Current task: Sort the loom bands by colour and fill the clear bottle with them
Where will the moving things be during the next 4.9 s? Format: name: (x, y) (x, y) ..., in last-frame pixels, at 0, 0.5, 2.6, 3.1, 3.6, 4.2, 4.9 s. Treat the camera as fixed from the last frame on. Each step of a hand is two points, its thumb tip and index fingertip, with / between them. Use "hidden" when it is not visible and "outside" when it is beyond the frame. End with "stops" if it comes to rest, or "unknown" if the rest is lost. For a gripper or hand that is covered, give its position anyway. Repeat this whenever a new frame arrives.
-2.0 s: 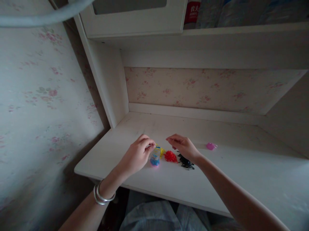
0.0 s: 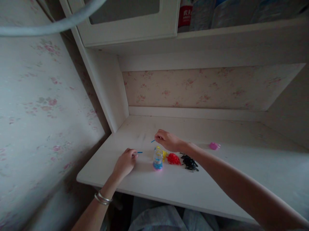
blue loom band: (153, 141) (162, 150) hidden hidden hidden hidden hidden
left hand: (136, 155)/(137, 153) (137, 153)/(138, 154) (154, 154)/(157, 149) (152, 152)/(155, 152) (150, 150)/(152, 151) (153, 148)/(156, 149) (149, 147)/(153, 146)
right hand: (156, 138)/(157, 143) (164, 145)/(165, 151) unknown

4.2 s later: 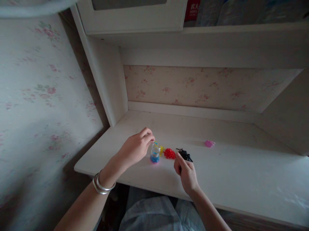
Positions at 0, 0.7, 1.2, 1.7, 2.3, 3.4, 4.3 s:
yellow loom band: hidden hidden hidden hidden hidden (152, 140) (159, 142)
left hand: (152, 141)/(154, 142) (148, 140)/(151, 140) (151, 164)/(154, 151) (158, 164)/(156, 154) (151, 151)/(153, 151) (151, 140)/(152, 141) (156, 143)/(159, 142)
right hand: (178, 155)/(180, 172) (161, 156)/(163, 148) (161, 150)/(159, 150) (163, 145)/(161, 147) (165, 138)/(163, 139) (165, 146)/(163, 146) (165, 145)/(163, 145)

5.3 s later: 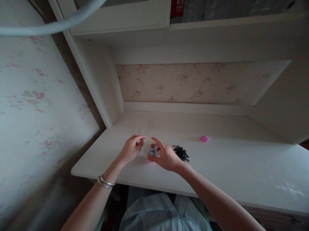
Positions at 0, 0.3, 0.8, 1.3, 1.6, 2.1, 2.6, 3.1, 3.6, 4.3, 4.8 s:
small clear bottle with pink base: (153, 151) (165, 131) stops
yellow loom band: hidden hidden hidden hidden hidden hidden hidden (155, 143) (167, 118) hidden hidden
left hand: (144, 141)/(147, 138) (150, 147)/(152, 147) (148, 154)/(151, 154) (147, 143)/(148, 145) (158, 126)/(157, 126) (164, 116)/(168, 115) (165, 117)/(169, 111) (152, 132)/(153, 133) (154, 149)/(155, 147) (149, 145)/(150, 145) (151, 141)/(152, 144)
right hand: (150, 157)/(152, 138) (161, 134)/(166, 122) (162, 132)/(165, 122) (172, 140)/(171, 138) (169, 160)/(166, 165) (164, 157)/(161, 159) (151, 150)/(150, 153) (159, 141)/(157, 145) (169, 115)/(167, 117) (170, 115)/(168, 118) (163, 148)/(161, 151)

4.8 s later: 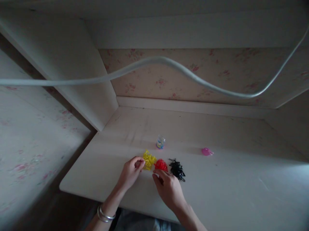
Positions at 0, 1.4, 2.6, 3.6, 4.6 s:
left hand: (144, 162)/(144, 162) (160, 138)/(163, 137) (143, 169)/(146, 169) (138, 165)/(141, 166) (156, 139)/(159, 136)
right hand: (157, 174)/(153, 175) (154, 171)/(152, 173) (164, 135)/(163, 132) (157, 165)/(155, 166) (150, 173)/(149, 173)

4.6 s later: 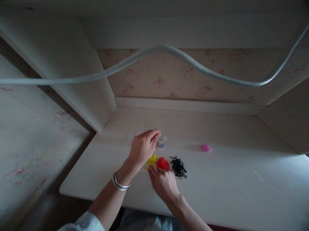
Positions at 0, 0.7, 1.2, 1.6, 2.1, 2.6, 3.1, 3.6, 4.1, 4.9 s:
yellow loom band: hidden hidden hidden (153, 166) (168, 141) (162, 135) (162, 135) hidden hidden hidden
yellow loom band: hidden hidden hidden hidden hidden (144, 166) (144, 165) (154, 143) (163, 137) hidden
left hand: (159, 136)/(161, 133) (160, 135)/(162, 132) (144, 165)/(148, 163) (144, 169)/(147, 170) (142, 168)/(144, 170) (141, 168)/(143, 169) (141, 167)/(143, 166) (150, 143)/(150, 142) (163, 134)/(163, 131) (141, 163)/(144, 161)
right hand: (152, 170)/(152, 171) (153, 170)/(152, 172) (157, 169)/(156, 172) (157, 168)/(155, 171) (170, 144)/(169, 142) (165, 134)/(165, 133) (166, 134)/(164, 133) (158, 174)/(154, 173) (155, 175)/(154, 174) (151, 169)/(150, 170)

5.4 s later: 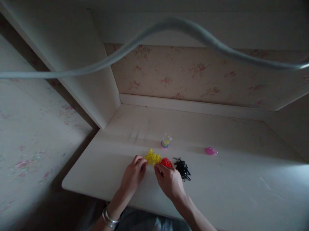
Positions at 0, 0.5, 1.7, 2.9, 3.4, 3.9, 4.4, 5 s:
left hand: (145, 164)/(148, 163) (143, 163)/(146, 162) (143, 161)/(145, 160) (165, 139)/(166, 139) (152, 166)/(153, 165) (153, 168)/(155, 167) (151, 167)/(153, 165) (151, 167)/(153, 165)
right hand: (159, 168)/(157, 173) (163, 160)/(160, 161) (166, 163)/(163, 163) (163, 169)/(161, 170) (171, 163)/(167, 165) (175, 135)/(172, 137) (173, 136)/(169, 137) (165, 186)/(161, 186)

